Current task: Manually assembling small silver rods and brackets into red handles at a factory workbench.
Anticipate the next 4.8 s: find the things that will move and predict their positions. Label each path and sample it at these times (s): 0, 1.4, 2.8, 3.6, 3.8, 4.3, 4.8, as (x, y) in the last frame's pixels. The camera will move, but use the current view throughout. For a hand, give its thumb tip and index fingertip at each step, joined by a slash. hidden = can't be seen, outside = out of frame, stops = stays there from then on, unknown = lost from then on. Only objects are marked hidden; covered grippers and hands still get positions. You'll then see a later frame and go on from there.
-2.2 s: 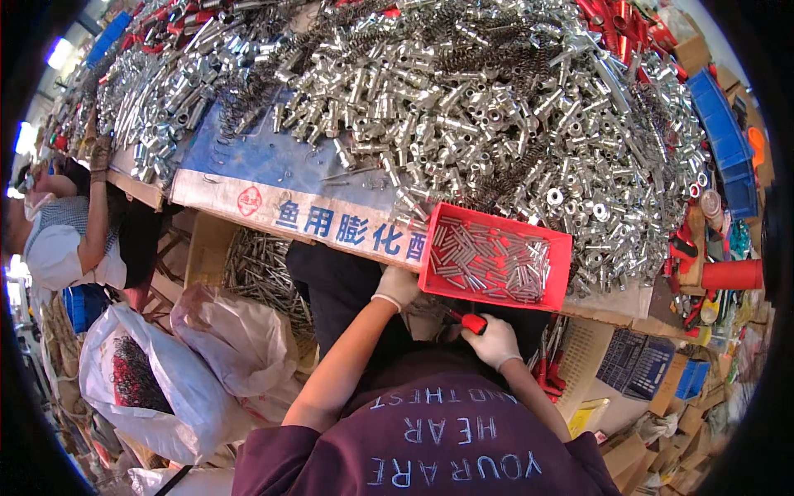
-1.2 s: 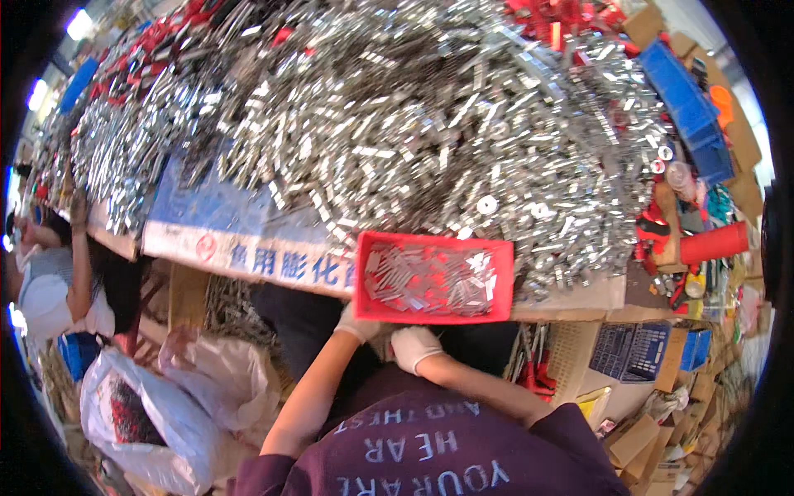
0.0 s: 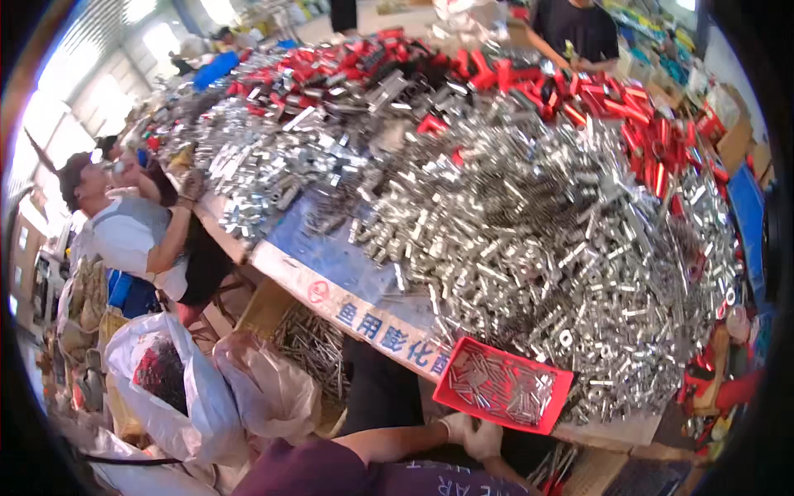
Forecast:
red-handled metal tool: hidden hidden hidden (518, 457) (517, 480) (483, 467) (483, 462)
left hand: (481, 442)/(487, 436) (446, 479)/(448, 473) (404, 377)/(410, 362) (450, 438)/(462, 412) (476, 440)/(476, 434) (457, 453)/(458, 446) (470, 443)/(472, 427)
right hand: (465, 418)/(473, 411) (480, 406)/(460, 412) (487, 390)/(490, 393) (559, 477)/(546, 484) outside/(540, 487) (460, 463)/(469, 452) (463, 452)/(475, 444)

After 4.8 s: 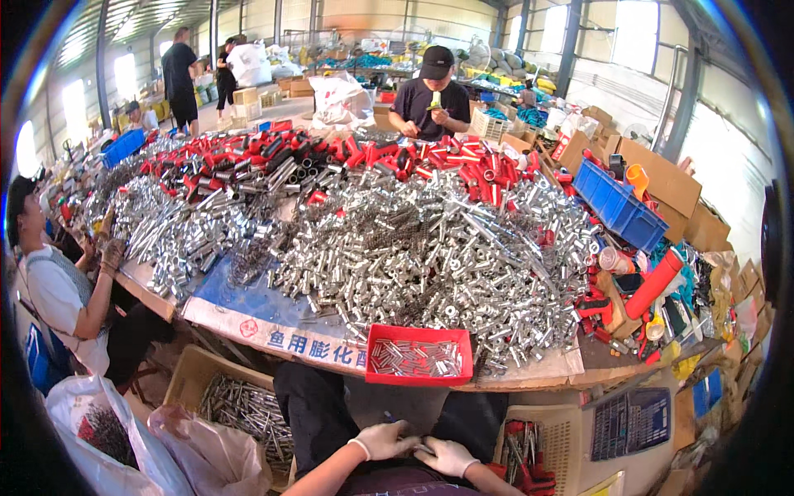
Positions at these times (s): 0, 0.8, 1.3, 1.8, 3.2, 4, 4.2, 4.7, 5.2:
red-handled metal tool: (440, 455) (455, 466) (459, 464) (460, 466) (460, 466) (459, 467) (459, 465) (476, 448) (596, 422)
small silver fitting: hidden hidden hidden hidden hidden hidden hidden (422, 453) (391, 456)
left hand: (418, 439)/(412, 431) (410, 440)/(410, 434) (410, 441)/(414, 432) (412, 442)/(414, 438) (403, 440)/(399, 436) (400, 433)/(391, 438) (403, 447)/(401, 449) (443, 439)/(450, 431) (406, 442)/(413, 439)
right hand: (417, 454)/(424, 447) (410, 452)/(421, 447) (409, 454)/(420, 448) (409, 455)/(420, 449) (410, 459)/(419, 454) (408, 461)/(417, 456) (413, 460)/(421, 454) (457, 448)/(464, 439) (614, 360)/(617, 364)

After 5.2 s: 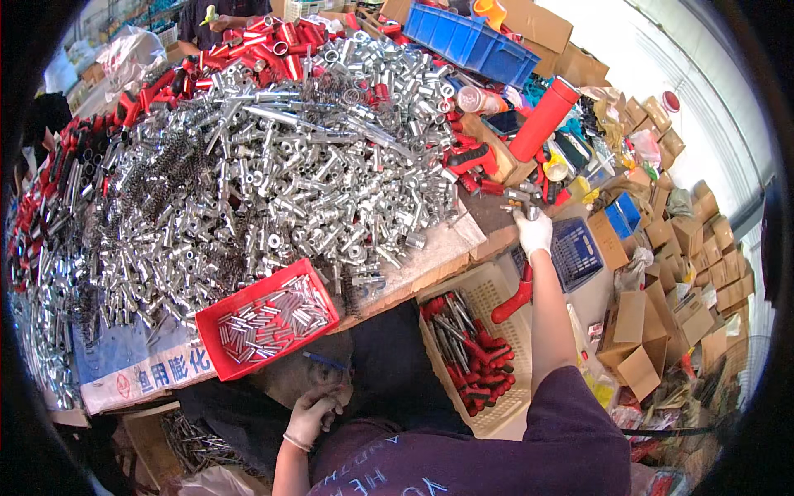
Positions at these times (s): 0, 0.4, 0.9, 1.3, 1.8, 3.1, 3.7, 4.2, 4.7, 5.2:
red-handled metal tool: (525, 285) (513, 292) (429, 359) (419, 354) (365, 381) (386, 419) (385, 419) (415, 409) (417, 405) (405, 385)
left hand: (332, 399)/(338, 388) (323, 402)/(331, 396) (302, 426)/(302, 437) (141, 293)/(128, 281) (119, 307)/(112, 301) (305, 426)/(296, 402) (318, 447)/(316, 418) (328, 433)/(331, 411) (330, 428)/(320, 392) (337, 413)/(331, 407)
right hand: (518, 213)/(523, 216) (529, 224)/(532, 220) (444, 277)/(440, 289) (414, 287)/(415, 303) (357, 388)/(354, 387) (333, 445)/(331, 424) (339, 438)/(338, 419) (338, 428)/(334, 409) (342, 423)/(340, 404) (348, 412)/(362, 399)

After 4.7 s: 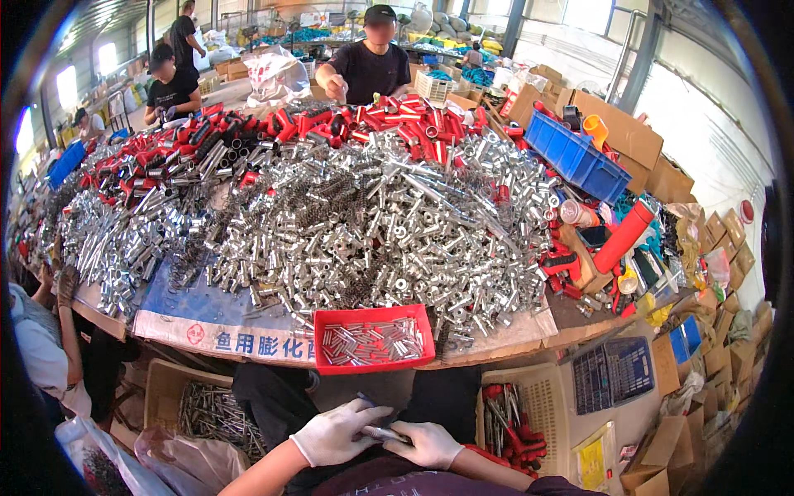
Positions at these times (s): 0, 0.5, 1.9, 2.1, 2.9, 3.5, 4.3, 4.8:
red-handled metal tool: (459, 449) (450, 436) (396, 419) (391, 423) (376, 429) hidden hidden (381, 416)
left hand: (381, 441)/(386, 410) (381, 440)/(377, 435) (351, 386)/(347, 377) (352, 386)/(349, 375) (353, 388)/(350, 377) (412, 448)/(411, 439) (409, 430)/(400, 426) (397, 445)/(391, 428)
right hand: (385, 447)/(389, 433) (390, 444)/(406, 439) (394, 428)/(401, 412) (392, 431)/(396, 414) (379, 429)/(377, 417) (373, 426)/(379, 417) (389, 400)/(389, 400) (411, 380)/(402, 382)

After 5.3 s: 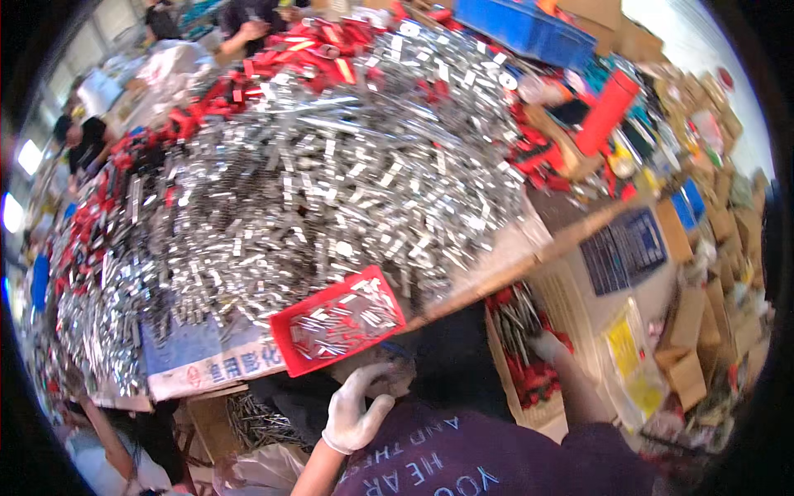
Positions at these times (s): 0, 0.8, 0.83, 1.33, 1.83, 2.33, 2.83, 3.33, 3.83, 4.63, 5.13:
long silver rod: hidden (352, 125) (347, 127) (445, 177) (403, 261) (398, 270) stops
left hand: (389, 399)/(387, 368) (238, 324)/(241, 332) (239, 324)/(243, 333) (241, 326)/(243, 332) (252, 324)/(248, 333) (257, 327)/(251, 327) stops
right hand: (526, 336)/(530, 335) (363, 134)/(367, 125) (364, 132)/(367, 124) (435, 207)/(435, 193) (403, 273)/(413, 257) stops

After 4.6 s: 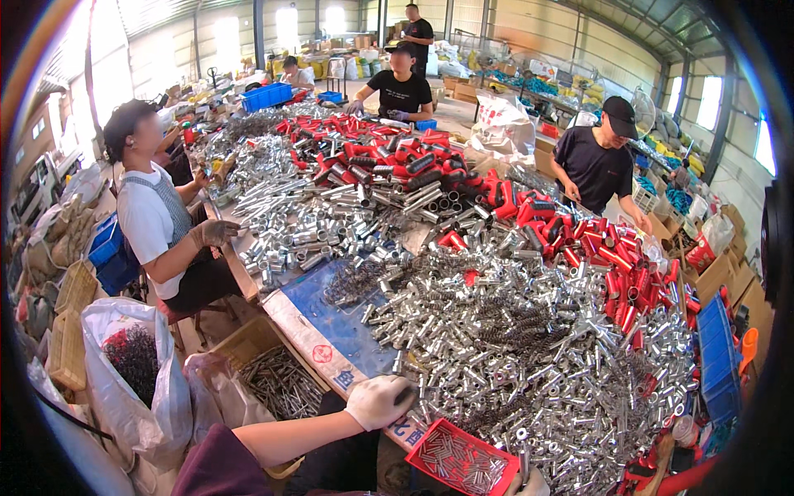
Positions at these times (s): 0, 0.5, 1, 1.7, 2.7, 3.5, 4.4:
long silver rod: (525, 461) (524, 463) (524, 463) (524, 466) (523, 484) (532, 469) outside
silver metal sleeve: hidden hidden hidden hidden hidden (452, 452) outside
right hand: (517, 471)/(533, 466) (518, 471)/(533, 467) (517, 470)/(531, 466) (517, 472)/(530, 467) (519, 486)/(533, 475) (525, 476)/(537, 472) outside

